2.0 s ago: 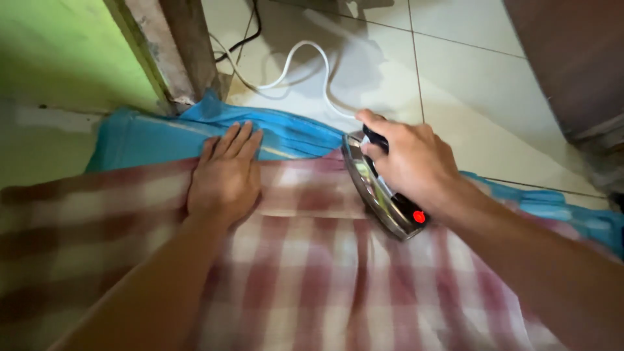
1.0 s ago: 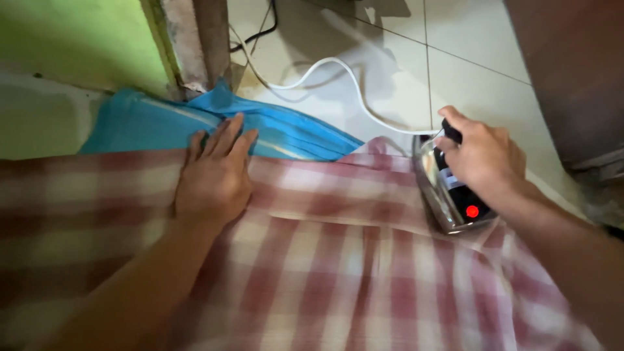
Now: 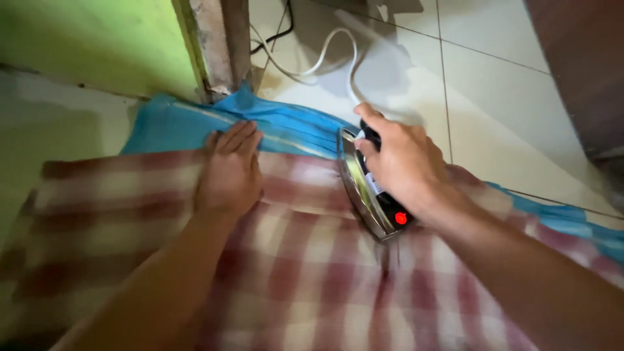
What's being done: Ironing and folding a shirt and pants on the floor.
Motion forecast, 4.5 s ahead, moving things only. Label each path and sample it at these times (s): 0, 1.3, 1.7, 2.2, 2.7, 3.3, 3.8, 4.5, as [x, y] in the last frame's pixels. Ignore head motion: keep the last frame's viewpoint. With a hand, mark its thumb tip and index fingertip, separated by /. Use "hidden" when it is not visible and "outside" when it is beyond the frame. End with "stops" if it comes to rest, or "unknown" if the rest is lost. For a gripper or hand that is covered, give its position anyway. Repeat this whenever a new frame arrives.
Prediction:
black and chrome clothes iron: [373, 185] [412, 193] [476, 174] [409, 180] [369, 175] [458, 156] [459, 177] [476, 192]
left hand: [257, 155]/[260, 135] [257, 153]/[255, 130] [259, 153]/[257, 131] [253, 145]/[257, 132] [245, 143]/[248, 122] [241, 156]/[248, 131] [241, 159]/[246, 131] [247, 161]/[246, 131]
right hand: [365, 136]/[367, 100] [400, 143]/[403, 110] [450, 137]/[452, 107] [395, 143]/[396, 109] [361, 126]/[360, 95] [435, 121]/[439, 90] [436, 141]/[439, 109] [458, 157]/[461, 125]

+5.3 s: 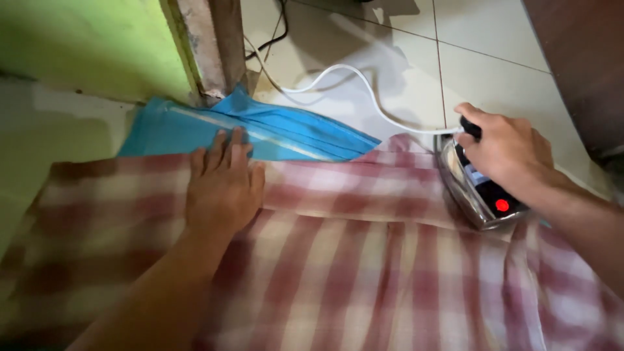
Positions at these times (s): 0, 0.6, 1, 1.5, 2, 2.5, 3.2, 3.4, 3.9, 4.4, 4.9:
black and chrome clothes iron: [478, 179] [438, 185] [390, 179] [467, 180] [373, 187] [422, 163] [447, 160] [385, 184] [554, 187] [595, 301] [616, 288]
left hand: [257, 165]/[238, 133] [247, 161]/[233, 132] [251, 162]/[235, 134] [251, 161]/[237, 135] [249, 160]/[237, 133] [247, 158]/[233, 132] [244, 161]/[235, 142] [244, 161]/[237, 145] [271, 184]/[247, 153] [354, 200]/[339, 161] [340, 199]/[326, 159]
right hand: [456, 142]/[457, 112] [421, 144]/[424, 113] [373, 132]/[374, 94] [441, 140]/[441, 110] [354, 149]/[351, 113] [410, 122]/[408, 89] [430, 123]/[427, 93] [369, 140]/[367, 105] [537, 147]/[543, 112] [582, 255]/[591, 222] [607, 251]/[615, 214]

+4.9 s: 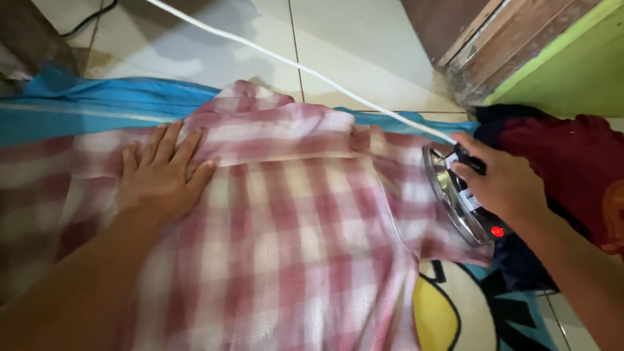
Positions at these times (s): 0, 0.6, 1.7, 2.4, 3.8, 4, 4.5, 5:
black and chrome clothes iron: [466, 198] [461, 201] [434, 209] [500, 167] [414, 201] [413, 208] [405, 188] [452, 180]
left hand: [213, 167]/[196, 130] [74, 146]/[48, 139] [247, 170]/[236, 134] [413, 233]/[415, 201] [284, 177]/[277, 141] stops
right hand: [455, 168]/[459, 134] [448, 166]/[455, 134] [427, 175]/[433, 143] [483, 134]/[486, 99] [407, 160]/[409, 126] [403, 173]/[406, 143] [395, 149]/[398, 118] [443, 150]/[449, 122]

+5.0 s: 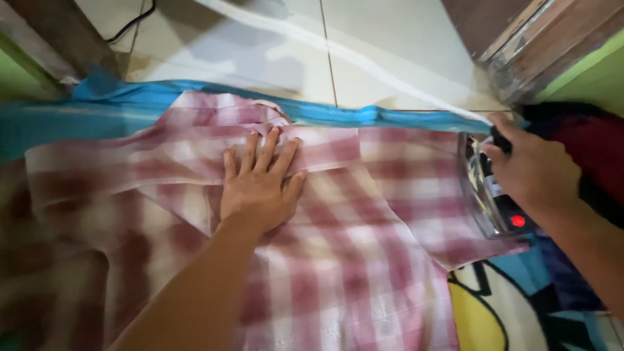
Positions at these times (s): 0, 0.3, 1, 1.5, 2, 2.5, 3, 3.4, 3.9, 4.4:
black and chrome clothes iron: [492, 185] [415, 217] [434, 214] [494, 188] [491, 205] [430, 223] [491, 178] [451, 201] [436, 193] [494, 170]
right hand: [483, 151]/[491, 119] [408, 174]/[409, 135] [425, 172]/[429, 135] [481, 157]/[489, 123] [478, 170]/[491, 138] [419, 182]/[424, 145] [479, 145]/[484, 113] [435, 169]/[438, 129] [424, 151]/[425, 116] [483, 135]/[494, 104]

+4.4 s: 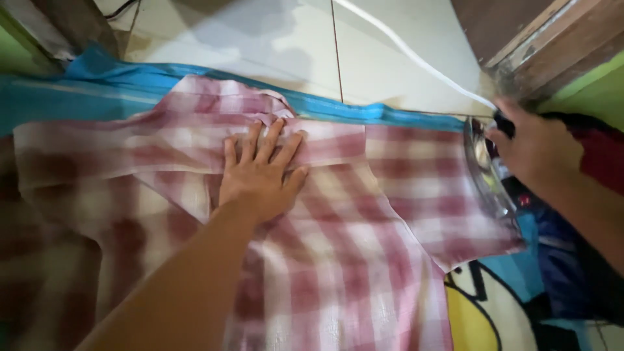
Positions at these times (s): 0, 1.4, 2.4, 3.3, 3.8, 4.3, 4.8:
black and chrome clothes iron: [494, 170] [493, 160] outside outside outside outside outside
red and white plaid shirt: [255, 250] [255, 250] [207, 290] [90, 239] outside outside outside
left hand: [303, 171]/[298, 132] [265, 148]/[269, 125] outside outside outside outside outside
right hand: [485, 135]/[499, 103] [467, 125]/[468, 90] outside outside outside outside outside

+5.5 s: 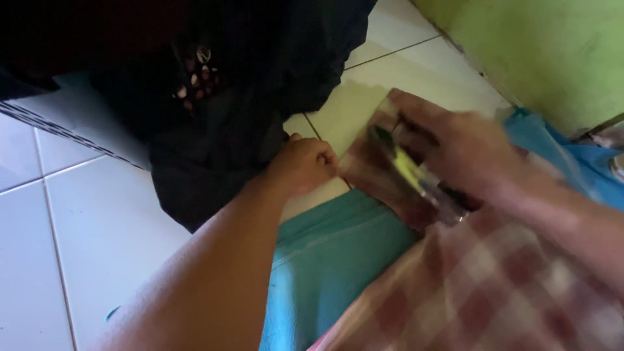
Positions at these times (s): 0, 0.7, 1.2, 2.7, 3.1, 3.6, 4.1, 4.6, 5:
black and chrome clothes iron: [421, 173] [452, 127] [448, 115] [464, 118] [428, 174] [512, 137] [419, 140] [439, 156] [515, 156]
red and white plaid shirt: [478, 273] [476, 254] [485, 248] [494, 251] [492, 270] [493, 257] [493, 263] [493, 265] [498, 271]
right hand: [416, 133]/[403, 93] [441, 87]/[435, 47] [437, 80]/[427, 38] [454, 79]/[446, 46] [426, 136]/[414, 99] [495, 98]/[497, 66] [406, 101]/[397, 69] [435, 120]/[426, 83] [507, 114]/[507, 78]

